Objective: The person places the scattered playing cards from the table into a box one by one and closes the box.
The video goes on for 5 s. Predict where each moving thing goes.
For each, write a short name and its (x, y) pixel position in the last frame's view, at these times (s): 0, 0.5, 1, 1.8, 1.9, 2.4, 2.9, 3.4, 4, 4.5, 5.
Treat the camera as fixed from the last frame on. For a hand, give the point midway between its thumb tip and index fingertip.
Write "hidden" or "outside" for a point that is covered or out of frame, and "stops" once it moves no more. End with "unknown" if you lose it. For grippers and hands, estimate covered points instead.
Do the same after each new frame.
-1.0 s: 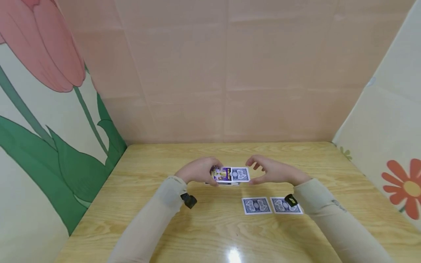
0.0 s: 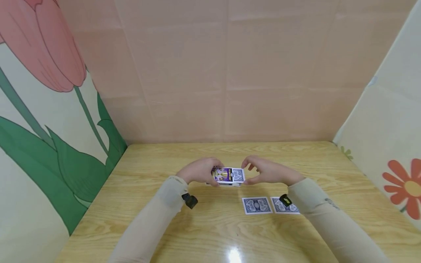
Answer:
right hand: (251, 176) (248, 176) (246, 175) (244, 180) (244, 181) (252, 175) (270, 195) (275, 208) stops

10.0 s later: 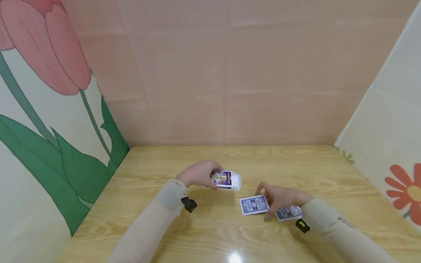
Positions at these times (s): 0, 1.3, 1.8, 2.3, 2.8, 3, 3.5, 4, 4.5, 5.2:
blue-backed playing card: (254, 205) (254, 173) (249, 182) (249, 182) (248, 178) (248, 178) (247, 179) (247, 179) (244, 180) (243, 180)
right hand: (270, 205) (269, 176) (264, 182) (263, 181) stops

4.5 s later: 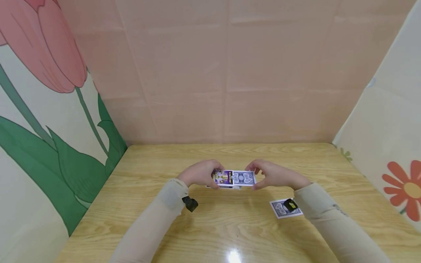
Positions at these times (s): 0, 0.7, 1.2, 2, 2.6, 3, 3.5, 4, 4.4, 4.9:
right hand: (257, 181) (259, 179) (258, 180) (252, 181) (251, 180) (248, 180) stops

